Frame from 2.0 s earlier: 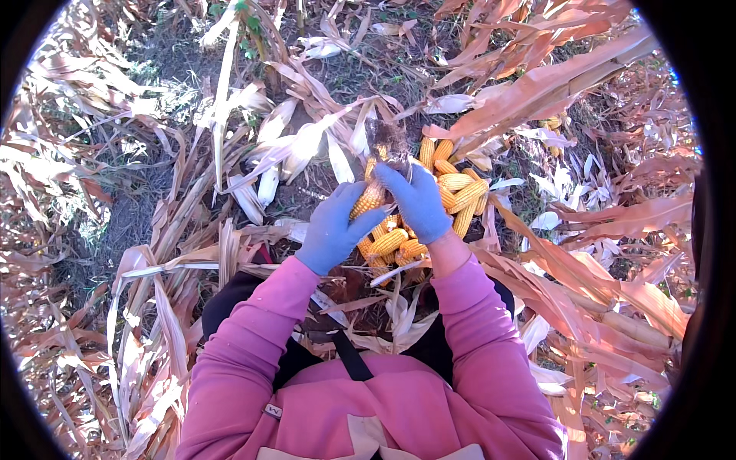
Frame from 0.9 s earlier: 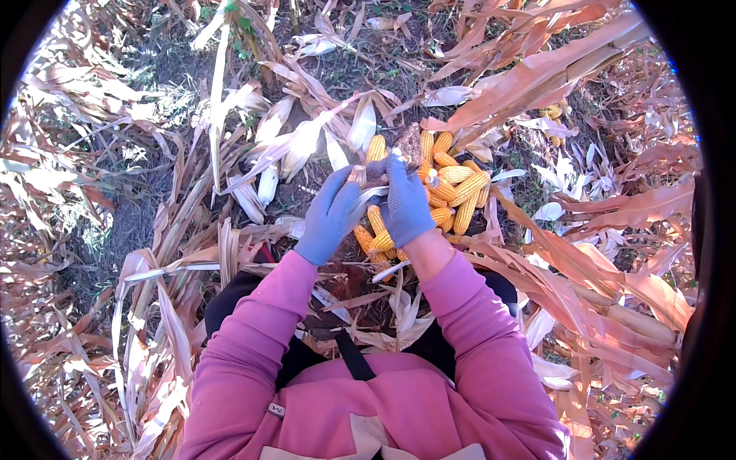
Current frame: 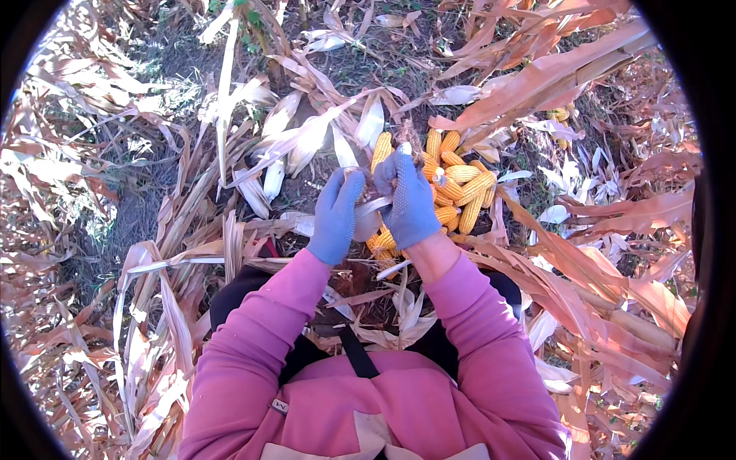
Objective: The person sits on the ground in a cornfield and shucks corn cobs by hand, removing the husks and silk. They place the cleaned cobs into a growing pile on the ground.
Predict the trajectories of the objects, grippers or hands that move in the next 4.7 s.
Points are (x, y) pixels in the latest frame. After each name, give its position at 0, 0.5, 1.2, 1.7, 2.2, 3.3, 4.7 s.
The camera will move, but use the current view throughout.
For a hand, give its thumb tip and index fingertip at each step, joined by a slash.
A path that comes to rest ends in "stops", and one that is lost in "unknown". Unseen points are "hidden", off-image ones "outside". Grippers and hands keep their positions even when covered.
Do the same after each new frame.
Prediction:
orange corn cob: (354, 190) (356, 185) (370, 192) (370, 183) (358, 182) (362, 182) (276, 175)
pale corn husk with brown silk: (368, 216) (378, 208) (375, 234) (375, 212) (369, 232) (367, 231) (325, 234)
left hand: (355, 177)/(365, 175) (370, 182)/(367, 170) (378, 198)/(370, 165) (370, 182)/(357, 154) (376, 197)/(358, 150) (377, 190)/(361, 149) (227, 138)/(248, 140)
right hand: (404, 147)/(391, 174) (422, 145)/(407, 171) (385, 171)/(376, 174) (412, 152)/(399, 166) (401, 159)/(392, 161) (404, 163)/(392, 169) (350, 246)/(363, 242)

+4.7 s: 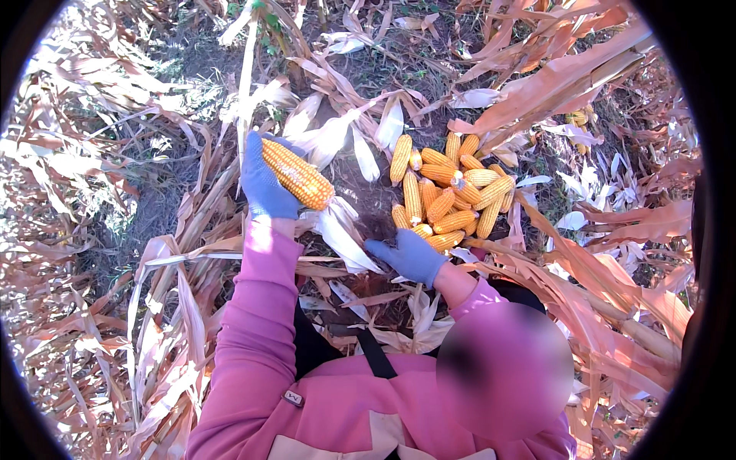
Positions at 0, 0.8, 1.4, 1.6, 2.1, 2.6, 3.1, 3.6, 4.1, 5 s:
orange corn cob: (297, 174) (340, 189) (342, 195) (305, 168) (318, 173) (355, 184) (344, 186) (395, 194) (432, 183) (410, 176)
pale corn husk with brown silk: (344, 233) (336, 268) (375, 290) (369, 314) (344, 327) hidden hidden hidden hidden hidden
left hand: (249, 136)/(270, 138) (310, 146)/(321, 148) (344, 152)/(355, 161) (276, 136)/(294, 143) (287, 141)/(302, 141) (341, 154)/(344, 149) (326, 153)/(335, 150) (383, 201)/(385, 212) (397, 340)/(406, 320) (389, 305)/(390, 291)
right hand: (367, 247)/(382, 243) (333, 235)/(337, 218) (341, 249)/(353, 247) (338, 281)/(347, 275) (356, 336)/(334, 323) (360, 332)/(346, 307) (369, 252)/(366, 236) (384, 211)/(396, 199) (429, 199)/(446, 183) (407, 213)/(410, 193)

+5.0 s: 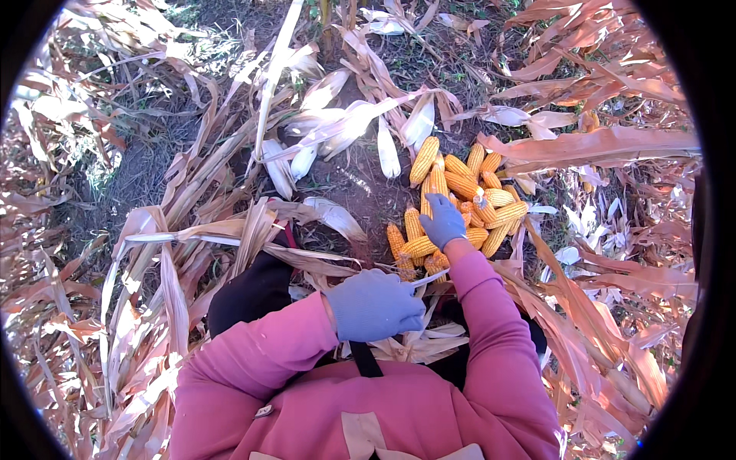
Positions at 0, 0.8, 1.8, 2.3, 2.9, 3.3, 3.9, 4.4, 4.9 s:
large yellow corn cob: (304, 160) (300, 159) (482, 174) (442, 166) (425, 185) (396, 192) (376, 192) (419, 169) (428, 179)
long white corn husk: hidden hidden (465, 165) (431, 161) (417, 180) (413, 192) (396, 269) (407, 249) (414, 236)
left hand: (411, 328)/(411, 310) (304, 172)/(288, 159) (440, 232)/(427, 179) (412, 171)/(414, 159) (392, 139)/(402, 137) (333, 118)/(344, 113) (330, 109)/(360, 121) (383, 126)/(398, 112) (406, 157)/(407, 141)
right hand: (422, 220)/(428, 199) (446, 313)/(445, 284) (465, 189)/(455, 169) (446, 175)/(438, 169) (432, 187)/(430, 188) (443, 197)/(436, 195) (401, 275)/(388, 262) (399, 227)/(414, 194) (423, 196)/(438, 167)

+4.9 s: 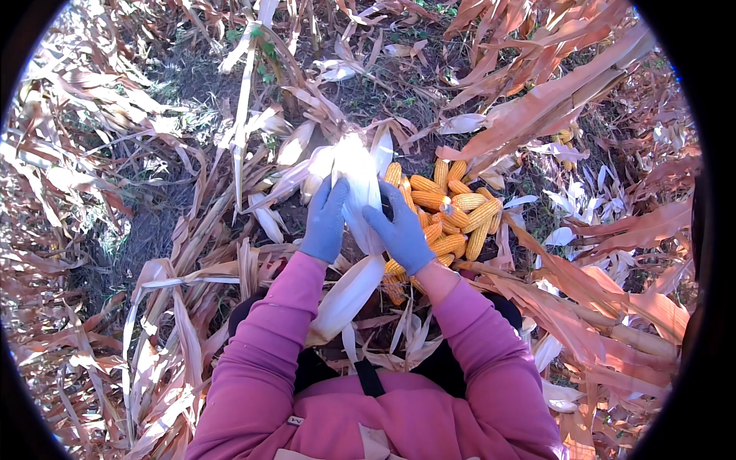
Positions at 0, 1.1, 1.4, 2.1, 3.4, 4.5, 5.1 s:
large yellow corn cob: (360, 195) (366, 208) (367, 218) (367, 226) (349, 181) (383, 191) (387, 201)
long white corn husk: (368, 247) (368, 256) (361, 262) (378, 276) (339, 251) (361, 238) (373, 245)
left hand: (344, 183)/(348, 170) (340, 183)/(351, 178) (348, 189)/(356, 184) (346, 198)/(359, 192) (369, 189)/(345, 168) (391, 213)/(377, 196) (379, 204)/(387, 204)
right hand: (365, 211)/(380, 185) (389, 202)/(383, 201) (383, 207)/(372, 207) (383, 204)/(374, 206) (395, 211)/(387, 195) (398, 194)/(395, 197) (411, 188)/(403, 186)

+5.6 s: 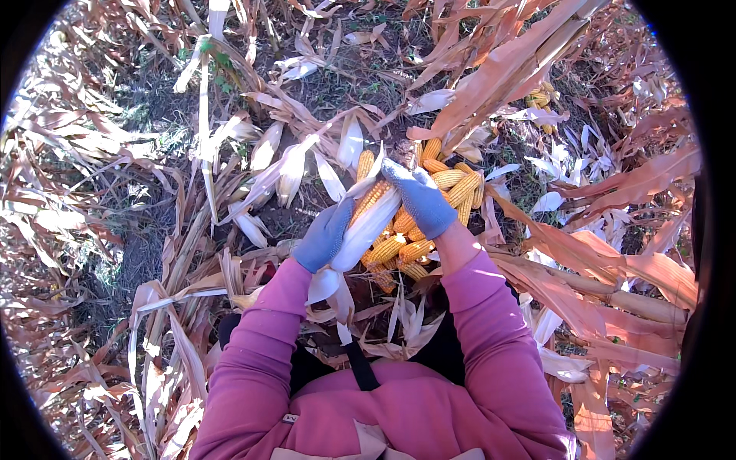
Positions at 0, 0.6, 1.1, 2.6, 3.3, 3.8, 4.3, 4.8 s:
large yellow corn cob: (368, 209) (367, 215) (359, 215) (327, 192) (266, 205) (275, 201) (327, 187) (330, 173)
long white corn husk: (351, 247) (348, 245) (344, 246) (360, 242) (322, 273) (306, 264) (339, 290) (368, 263)
left hand: (348, 202)/(359, 210) (344, 207)/(353, 209) (347, 204)/(357, 206) (343, 189)/(338, 180) (231, 165)/(242, 166) (278, 168)/(269, 161) (303, 183)/(307, 175) (304, 189)/(303, 178)
right hand: (387, 165)/(376, 164) (381, 188)/(373, 183) (376, 182)/(360, 185) (371, 170)/(357, 181) (348, 301)/(356, 295) (377, 222)/(380, 194) (321, 257)/(312, 229) (333, 233)/(342, 200)

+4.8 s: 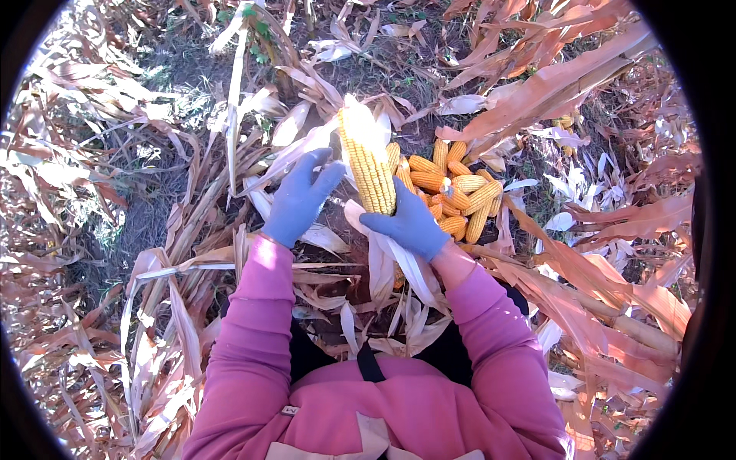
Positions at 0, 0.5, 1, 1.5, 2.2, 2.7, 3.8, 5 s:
large yellow corn cob: (367, 159) (340, 186) (345, 188) (321, 185) (319, 187) (343, 195) (415, 177) (395, 146)
long white corn husk: (393, 255) (383, 283) (369, 288) (371, 295) (417, 342) hidden hidden hidden
left hand: (341, 171)/(338, 160) (340, 158)/(342, 155) (351, 169)/(344, 157) (285, 140)/(314, 148) (289, 144)/(316, 149) (322, 155)/(338, 154) (390, 288)/(388, 273) (313, 265)/(304, 269)
right hand: (363, 220)/(373, 188) (335, 242)/(338, 220) (330, 236)/(334, 222) (325, 256)/(335, 250) (410, 352)/(414, 339) (375, 318)/(379, 311) (425, 202)/(427, 187) (422, 305)/(412, 279)

